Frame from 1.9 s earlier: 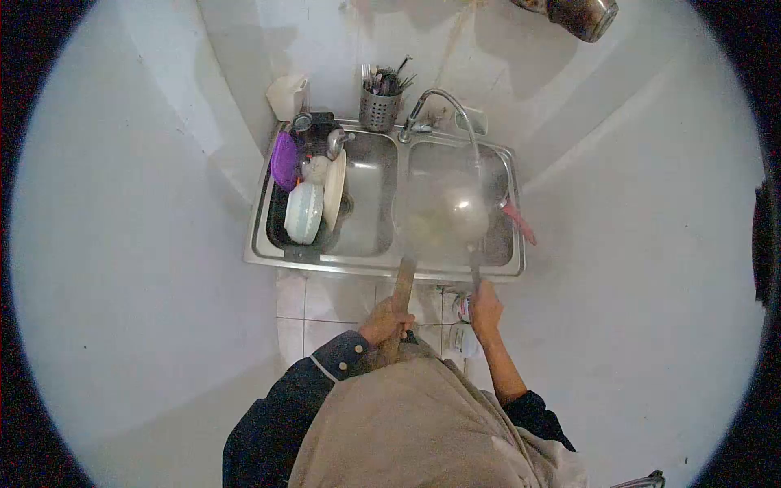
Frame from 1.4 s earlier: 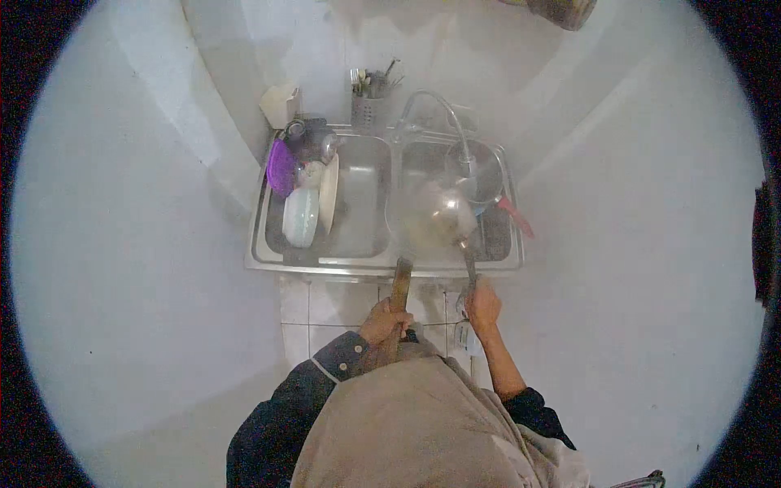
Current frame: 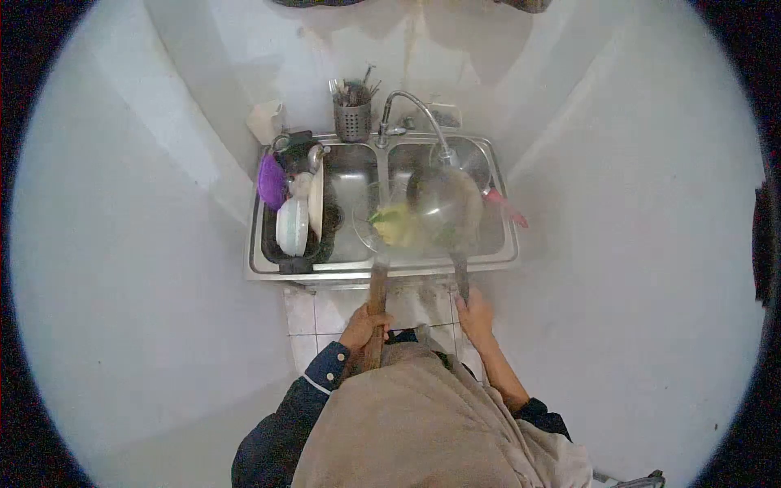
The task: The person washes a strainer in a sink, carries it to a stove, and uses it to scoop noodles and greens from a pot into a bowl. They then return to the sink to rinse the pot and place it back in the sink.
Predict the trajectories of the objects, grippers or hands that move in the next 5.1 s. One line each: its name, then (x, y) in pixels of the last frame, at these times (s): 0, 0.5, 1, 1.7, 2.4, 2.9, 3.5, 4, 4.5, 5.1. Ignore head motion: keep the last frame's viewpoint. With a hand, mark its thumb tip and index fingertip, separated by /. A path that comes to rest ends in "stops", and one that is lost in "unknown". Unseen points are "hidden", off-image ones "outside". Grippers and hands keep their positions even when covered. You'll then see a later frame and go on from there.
wire strainer with wooden handle: (389, 220) (387, 220) (390, 222) (386, 217) (381, 219) (366, 196) (368, 183) (378, 193) (397, 200) (397, 189)
steel saucepan with black handle: (444, 205) (410, 202) (412, 190) (416, 199) (427, 180) (455, 240) (422, 220) (418, 215) (414, 212) (420, 217)
noodles with greens: (394, 224) (393, 228) (394, 228) (390, 221) (387, 223) (371, 201) (375, 188) (385, 198) (402, 207) (403, 196)
left hand: (390, 316)/(387, 312) (395, 317)/(391, 318) (396, 316)/(392, 317) (395, 315)/(391, 317) (392, 316)/(387, 313) (377, 304)/(371, 300) (379, 299)/(374, 295) (381, 301)/(377, 295) (388, 304)/(385, 299) (390, 300)/(387, 299)
right hand: (458, 297)/(468, 286) (459, 279)/(462, 262) (455, 272)/(462, 254) (467, 276)/(470, 256) (451, 283)/(456, 278) (477, 319)/(482, 324) (439, 266)/(440, 275) (432, 264)/(440, 268) (442, 267)/(450, 260) (433, 301)/(434, 295)

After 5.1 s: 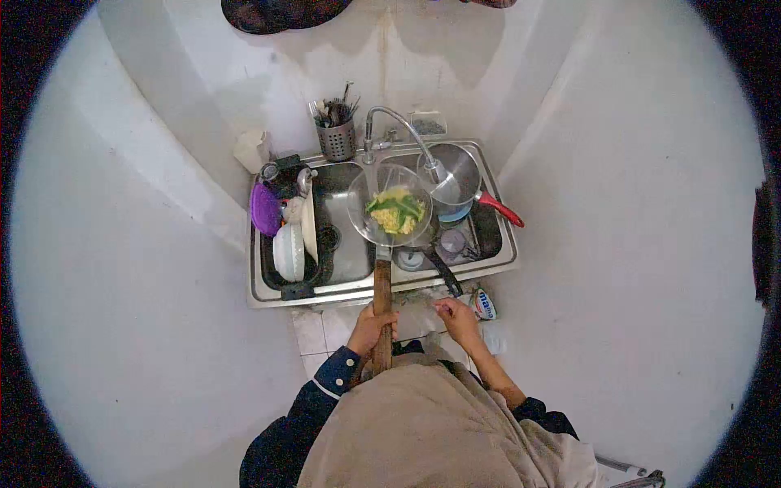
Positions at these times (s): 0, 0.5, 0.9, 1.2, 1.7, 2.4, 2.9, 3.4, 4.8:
wire strainer with wooden handle: (389, 205) (389, 219) (385, 212) (401, 223) (489, 337) outside outside outside hidden
steel saucepan with black handle: (415, 229) (410, 230) (415, 239) (427, 250) (494, 356) outside outside outside hidden
noodles with greens: (395, 211) (394, 224) (392, 218) (407, 229) (490, 343) outside outside outside hidden
left hand: (396, 314)/(393, 312) (394, 317)/(389, 315) (391, 318)/(387, 315) (383, 336)/(380, 329) (395, 423)/(396, 411) outside outside outside unknown
right hand: (438, 309)/(438, 303) (436, 275)/(450, 265) (438, 286)/(452, 277) (441, 315)/(452, 307) (463, 396)/(476, 394) outside outside outside unknown

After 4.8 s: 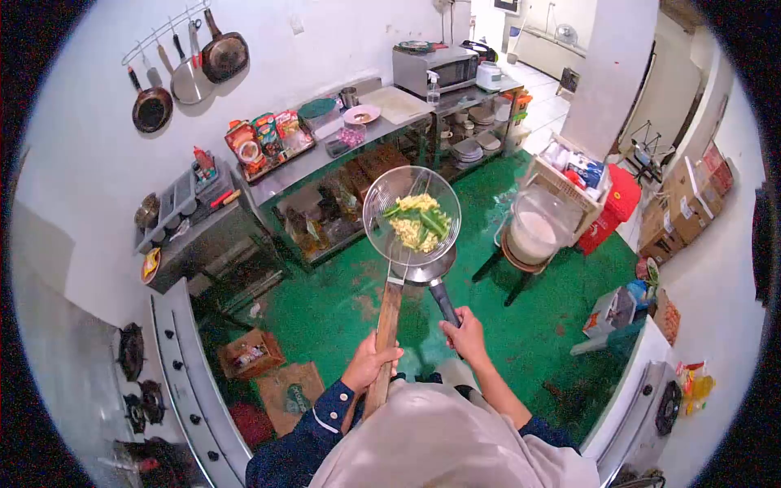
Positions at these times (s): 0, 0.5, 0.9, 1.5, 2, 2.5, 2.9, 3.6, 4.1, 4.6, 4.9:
wire strainer with wooden handle: (411, 216) (400, 122) (390, 89) (379, 70) (376, 68) (368, 67) (367, 64) (367, 69) (354, 79) (355, 93) (357, 95)
steel saucepan with black handle: (423, 251) (409, 149) (401, 118) (384, 92) (377, 94) (370, 93) (370, 94) (370, 93) (389, 85) stops
noodles with greens: (417, 222) (401, 143) (391, 113) (378, 92) (371, 90) (362, 89) (361, 85) (361, 91) (344, 102) (346, 115) (357, 117)
left hand: (403, 351)/(394, 342) (411, 185)/(404, 185) (399, 130)/(394, 132) (398, 98)/(394, 100) (409, 91)/(404, 94) (406, 90)/(400, 92) (406, 88)/(401, 91) (404, 89)/(400, 93) (394, 101)/(389, 103) (391, 117)/(384, 119) (390, 119)/(383, 120)
right hand: (441, 324)/(452, 319) (436, 182)/(441, 180) (421, 137)/(426, 138) (408, 102)/(410, 104) (408, 98)/(409, 100) (404, 96)/(404, 97) (403, 96)/(403, 98) (403, 96)/(404, 97) (414, 93)/(416, 93) stops

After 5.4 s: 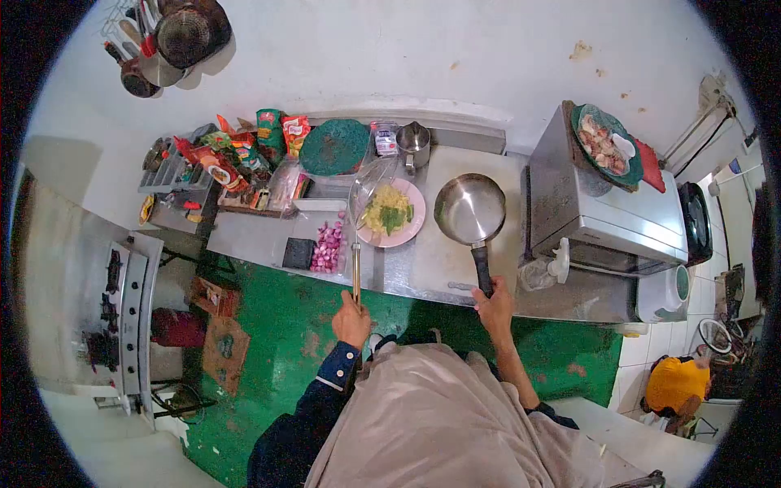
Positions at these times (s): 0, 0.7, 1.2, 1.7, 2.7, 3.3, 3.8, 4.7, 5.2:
wire strainer with wooden handle: (372, 195) (371, 187) (361, 177) (365, 170) (350, 181) (347, 178) (358, 175) stops
steel saucepan with black handle: (470, 209) (465, 202) (466, 196) stops
right hand: (474, 289)/(489, 281) (469, 277)/(480, 272) (467, 264)/(473, 263) (474, 247)/(481, 241) (377, 196)/(376, 192) (361, 194)/(355, 190) (354, 173)/(357, 170) (364, 181)/(368, 179) (373, 192)/(363, 186)

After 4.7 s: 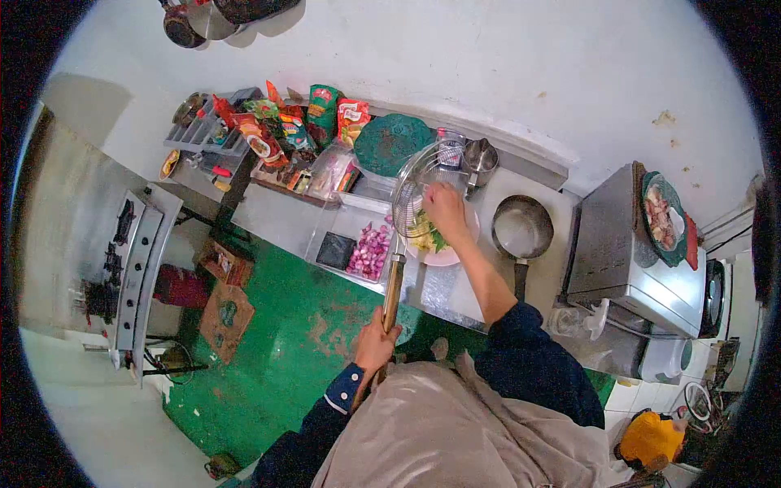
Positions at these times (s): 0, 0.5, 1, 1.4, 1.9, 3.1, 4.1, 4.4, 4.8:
wire strainer with wooden handle: (426, 188) (423, 185) (427, 190) (429, 203) (429, 207) (415, 194) (416, 195) (415, 199) (396, 194)
left hand: (400, 326)/(385, 314) (394, 322)/(380, 312) (394, 325)/(381, 314) (398, 337)/(385, 325) (400, 338)/(390, 323) (397, 340)/(393, 330) (394, 346)/(391, 335) (392, 348)/(389, 337) (384, 347)/(381, 336)
right hand: (430, 196)/(434, 194) (438, 210)/(429, 202) (441, 211)/(432, 195) (446, 228)/(434, 216) (447, 232)/(437, 220) (452, 217)/(444, 212) (455, 210)/(450, 205) (453, 210)/(450, 208) (456, 216)/(452, 215)

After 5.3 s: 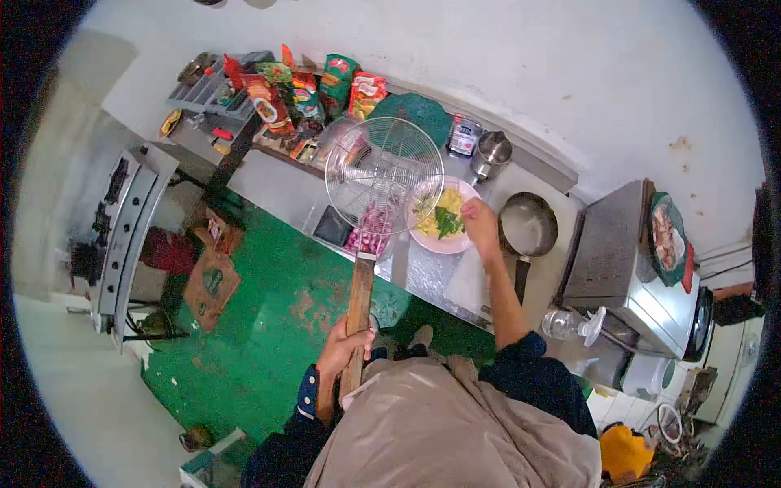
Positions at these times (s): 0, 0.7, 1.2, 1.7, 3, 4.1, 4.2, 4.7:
wire strainer with wooden handle: (384, 176) (147, 299) (129, 390) (84, 369) (84, 328) hidden hidden hidden
left hand: (374, 335)/(370, 323) (228, 372)/(234, 367) (169, 412)/(178, 408) (158, 421)/(164, 416) (118, 394)/(122, 392) (162, 357)/(168, 356) (167, 358)/(174, 356) (241, 316)/(248, 316)
right hand: (465, 213)/(464, 209) (286, 391)/(283, 384) (190, 433)/(194, 425) (116, 382)/(119, 379) (104, 355)/(107, 350) (223, 410)/(228, 410) (242, 423)/(247, 423) (299, 397)/(304, 394)

